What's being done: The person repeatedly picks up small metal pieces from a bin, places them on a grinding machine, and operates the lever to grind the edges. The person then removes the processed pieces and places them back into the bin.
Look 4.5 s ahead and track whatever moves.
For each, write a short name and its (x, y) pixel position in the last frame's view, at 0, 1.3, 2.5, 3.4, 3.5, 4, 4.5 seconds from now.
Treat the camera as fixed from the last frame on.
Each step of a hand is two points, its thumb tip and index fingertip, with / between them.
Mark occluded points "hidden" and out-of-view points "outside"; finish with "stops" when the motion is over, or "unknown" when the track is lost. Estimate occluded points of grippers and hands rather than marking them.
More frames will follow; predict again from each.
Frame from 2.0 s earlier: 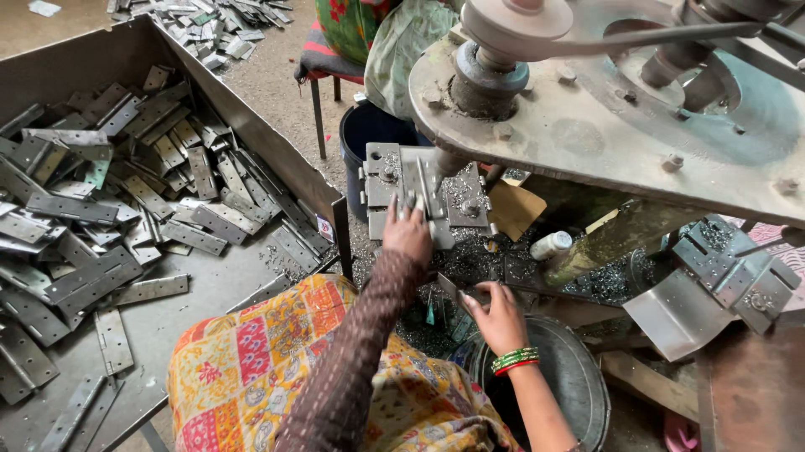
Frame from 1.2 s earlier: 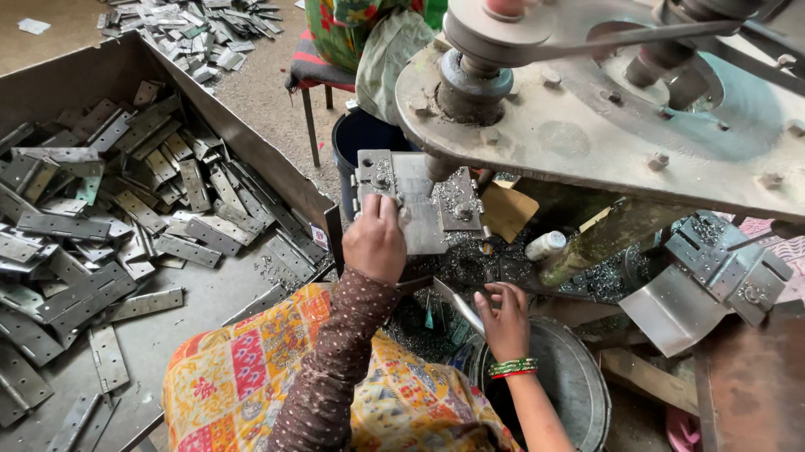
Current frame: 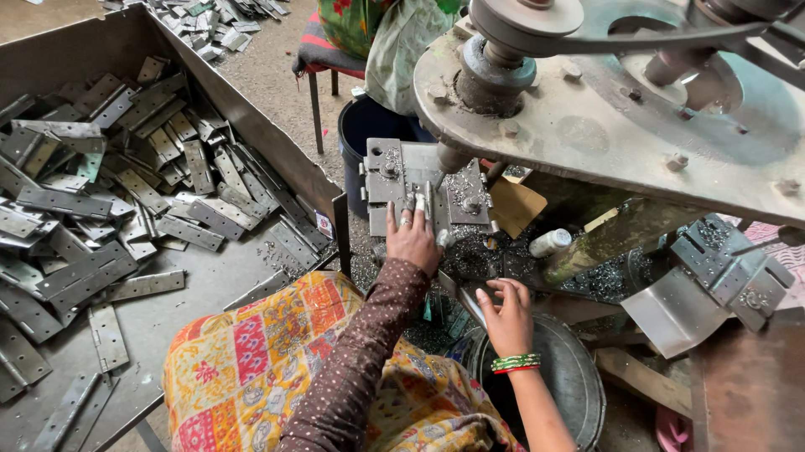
steel hinge: (426, 211) (426, 196) (421, 163) stops
steel hinge: (244, 203) (244, 203) (244, 203) (231, 188) (237, 183) (247, 203) (388, 216)
metal machine lever: (465, 300) (460, 300) (460, 307) (480, 294) (481, 295) (464, 289) (465, 298)
left hand: (443, 238)/(426, 215) (425, 226)/(422, 216) (426, 214)/(424, 209) (250, 200)/(244, 188) (254, 200)/(251, 197) (224, 195)/(221, 191) (372, 251)/(349, 228)
right hand: (479, 293)/(491, 284) (458, 323)/(479, 314) (457, 329)/(474, 327) (494, 296)/(503, 286) (491, 294)/(500, 283) (475, 290)/(485, 279) (475, 295)/(485, 286)

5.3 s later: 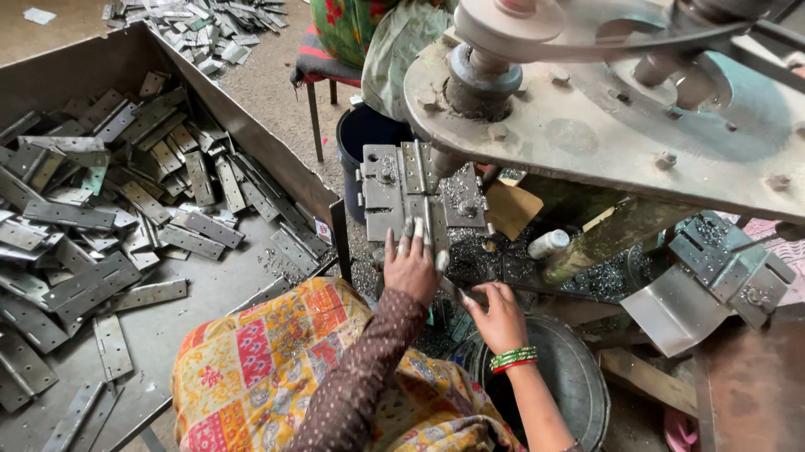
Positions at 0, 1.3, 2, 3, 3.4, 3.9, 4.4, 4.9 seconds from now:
steel hinge: (425, 223) (421, 206) (422, 177) (439, 239) (402, 220) (425, 225) (424, 213) (424, 205)
metal machine lever: (460, 298) (454, 312) (464, 302) (465, 306) (464, 302) (465, 302) (454, 314) (460, 300)
left hand: (437, 264)/(422, 239) (419, 239)/(415, 229) (417, 224)/(421, 209) (437, 262)/(440, 249) (436, 221)/(437, 210) (423, 250)/(414, 227) (420, 239)/(415, 224) (423, 233)/(418, 216)
right hand: (466, 300)/(478, 290) (451, 339)/(473, 334) (460, 326)/(480, 322) (478, 288)/(489, 281) (478, 292)/(488, 287) (477, 293)/(488, 287) (449, 333)/(468, 329) (456, 322)/(479, 310)

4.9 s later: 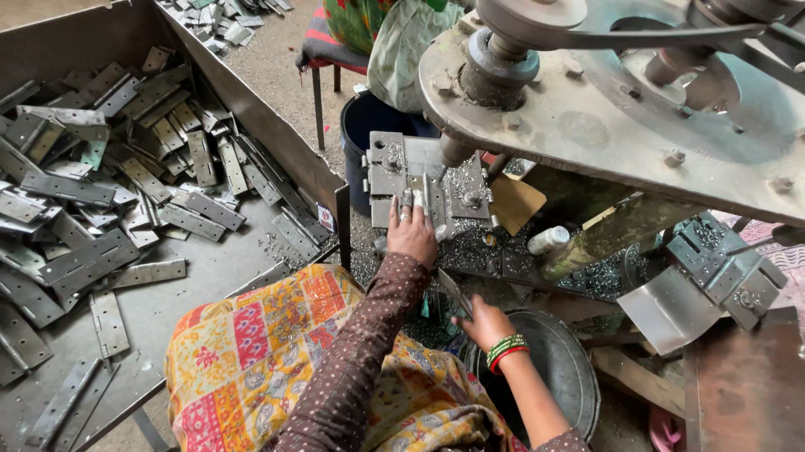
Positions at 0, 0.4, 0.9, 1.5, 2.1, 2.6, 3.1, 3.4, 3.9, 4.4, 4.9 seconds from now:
steel hinge: (425, 201) (424, 208) (429, 204) (425, 192) (428, 178) (424, 166) stops
metal machine lever: (457, 296) (459, 292) (463, 292) (451, 306) (452, 307) (453, 305) (474, 300) (482, 289) stops
left hand: (424, 229)/(419, 211) (423, 238)/(420, 225) (428, 246)/(426, 237) (420, 220)/(419, 216) (427, 216)/(424, 213) (420, 207)/(417, 207) (349, 271)/(350, 256) (175, 419)/(184, 394) (264, 425)/(278, 390) (243, 449)/(258, 412) (86, 405)/(82, 374)
right hand: (453, 318)/(476, 307) (453, 315)/(477, 305) (454, 314)/(478, 302) (452, 327)/(467, 324) (451, 323)/(467, 324) (449, 326)/(470, 326) (496, 297)/(480, 304) (487, 427)/(483, 390) outside/(541, 443) outside outside/(520, 451)

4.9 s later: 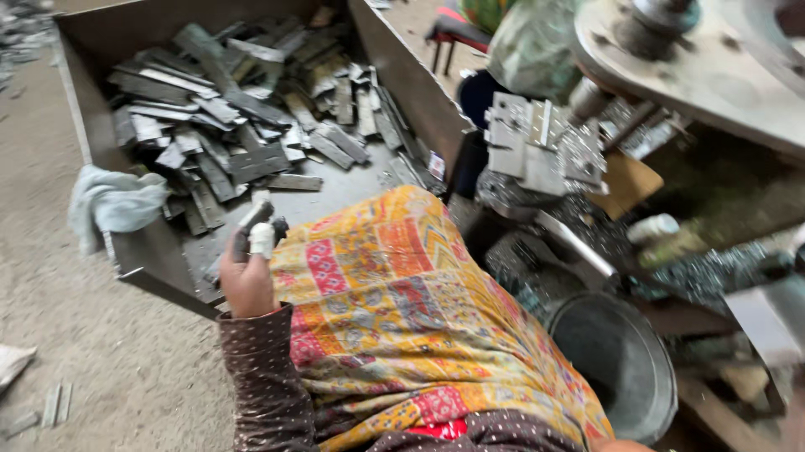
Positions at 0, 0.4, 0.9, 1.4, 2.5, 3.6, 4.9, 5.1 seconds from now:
dark steel hinge: (258, 163) (258, 163) (256, 152) (266, 163) (519, 171) (519, 157) (522, 143) (524, 137)
metal machine lever: (579, 246) (579, 246) (565, 240) (550, 225) (538, 236) (530, 251) (516, 262) (518, 259)
left hand: (263, 227)/(261, 207) (268, 201)/(260, 175) (246, 148)/(242, 130) (255, 172)/(248, 166) (514, 196)/(512, 184) (512, 179)/(511, 169) (511, 173)/(510, 170) (511, 171)/(510, 170)
right hand: (590, 451)/(574, 418) (585, 276)/(599, 245) (569, 241)/(579, 237) (553, 231)/(565, 232) (533, 246)/(550, 252) (538, 271)/(548, 271) (532, 283)/(535, 284) (524, 289)/(534, 272)

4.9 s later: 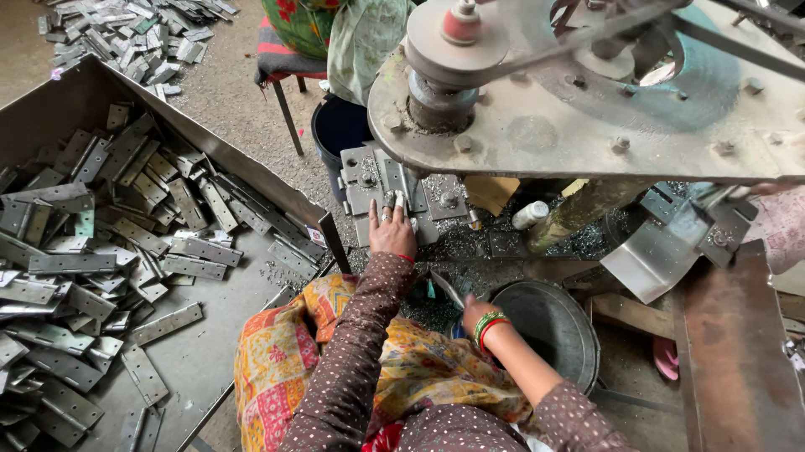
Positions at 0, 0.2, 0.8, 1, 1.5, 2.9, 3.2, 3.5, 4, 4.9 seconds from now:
dark steel hinge: (401, 188) (400, 182) (400, 179) (398, 186) (434, 240) (409, 216) (408, 219) (406, 201) (404, 190) (394, 164)
left hand: (404, 225)/(403, 218) (404, 223)/(402, 219) (399, 208)/(397, 208) (402, 218)/(399, 219) (429, 261)/(432, 251) (415, 246)/(408, 231) (409, 246)/(405, 226) (408, 227)/(404, 215) (410, 228)/(408, 225) (399, 210)/(397, 209)
right hand: (471, 308)/(474, 305) (466, 319)/(468, 295) (468, 326)/(472, 307) (466, 315)/(475, 304) (465, 277)/(478, 263) (465, 327)/(470, 303) (469, 325)/(479, 302) (469, 329)/(473, 304) (466, 317)/(480, 296) (460, 332)/(474, 289)

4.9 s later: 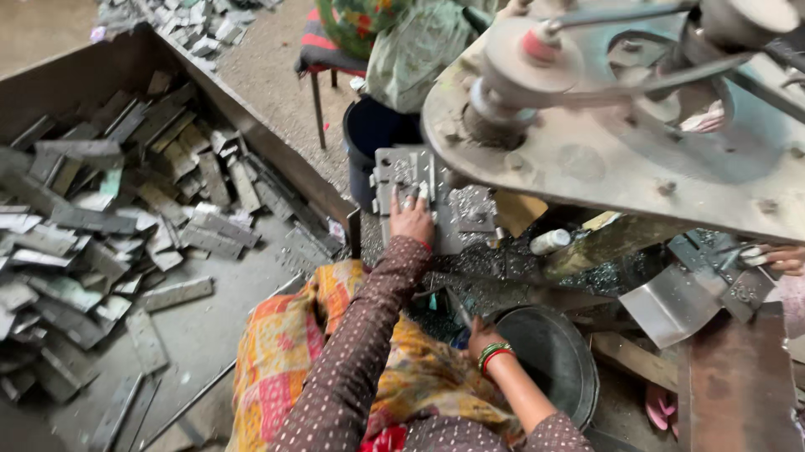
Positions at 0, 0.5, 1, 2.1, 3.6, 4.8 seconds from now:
folded steel hinge: (146, 340) (146, 340) (157, 354) (186, 356) (397, 231) (432, 228)
metal machine lever: (459, 309) (472, 307) hidden (482, 300) (468, 303) (456, 320)
left hand: (425, 224)/(424, 222) (225, 306)/(207, 298) (151, 369)/(145, 366) (166, 373)/(150, 368) (383, 237)/(368, 210) (434, 265)/(424, 244)
right hand: (460, 355)/(480, 315) (474, 309)/(488, 290) unknown

